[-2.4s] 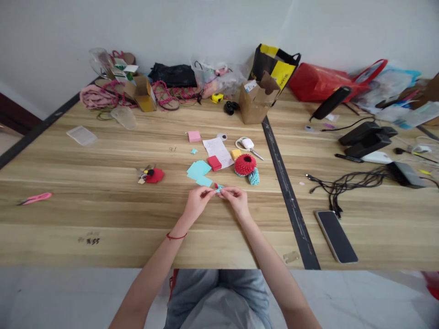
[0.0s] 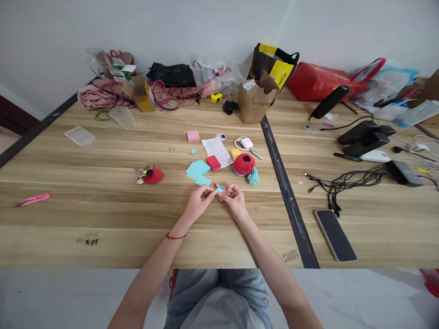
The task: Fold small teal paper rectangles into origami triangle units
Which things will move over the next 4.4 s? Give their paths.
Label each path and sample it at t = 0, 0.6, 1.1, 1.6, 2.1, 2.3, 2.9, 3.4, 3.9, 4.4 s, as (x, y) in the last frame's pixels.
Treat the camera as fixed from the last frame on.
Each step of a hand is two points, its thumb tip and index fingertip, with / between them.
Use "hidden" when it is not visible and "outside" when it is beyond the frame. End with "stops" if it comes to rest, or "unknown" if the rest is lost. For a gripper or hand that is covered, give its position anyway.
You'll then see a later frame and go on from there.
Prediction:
right hand: (219, 194)/(229, 193) (222, 191)/(231, 194) (217, 193)/(219, 189) (218, 195)/(219, 191) (217, 194)/(218, 189) (219, 193)/(218, 188) (217, 193)/(218, 194) stops

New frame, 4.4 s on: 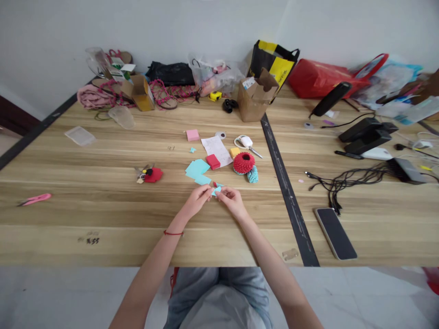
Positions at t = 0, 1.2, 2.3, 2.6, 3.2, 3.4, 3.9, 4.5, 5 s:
left hand: (213, 190)/(210, 198) (213, 189)/(210, 197) (214, 195)/(216, 193) (214, 194)/(217, 191) stops

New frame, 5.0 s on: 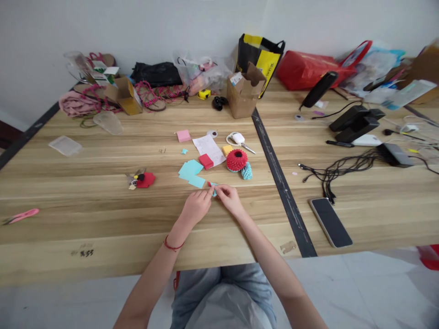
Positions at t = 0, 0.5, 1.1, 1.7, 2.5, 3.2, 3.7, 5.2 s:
left hand: (208, 197)/(214, 187) (213, 194)/(213, 202) (214, 196)/(213, 201) (208, 190)/(207, 197) (206, 195)/(209, 194) (206, 198)/(213, 199) (208, 193)/(209, 201) (209, 198)/(213, 197)
right hand: (215, 187)/(212, 192) (216, 188)/(212, 190) (215, 189)/(212, 191) (213, 190)/(211, 195) (210, 194)/(209, 200) (213, 192)/(212, 199) (213, 192)/(211, 194) (213, 194)/(212, 194)

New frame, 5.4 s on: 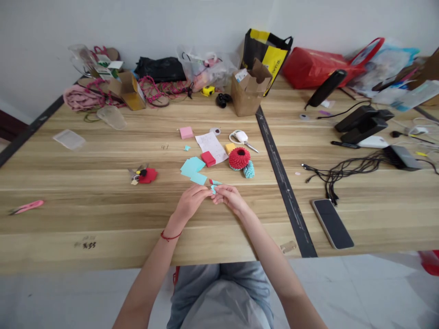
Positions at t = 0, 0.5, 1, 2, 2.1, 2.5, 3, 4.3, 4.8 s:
left hand: (209, 196)/(214, 195) (209, 188)/(208, 198) (206, 187)/(207, 195) (208, 191)/(208, 194) (208, 191)/(207, 195) (209, 196)/(212, 195) (207, 189)/(208, 196) stops

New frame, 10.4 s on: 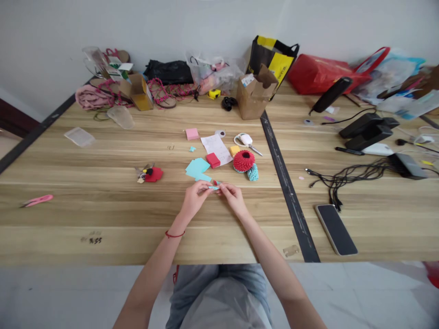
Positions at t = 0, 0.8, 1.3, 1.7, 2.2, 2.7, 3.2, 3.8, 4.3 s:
right hand: (220, 186)/(216, 190) (217, 189)/(215, 188) (216, 192)/(215, 191) (218, 188)/(215, 190) (217, 190)/(216, 191) (218, 189)/(216, 189) (217, 190)/(217, 190) (217, 196)/(212, 194) (216, 197)/(210, 194)

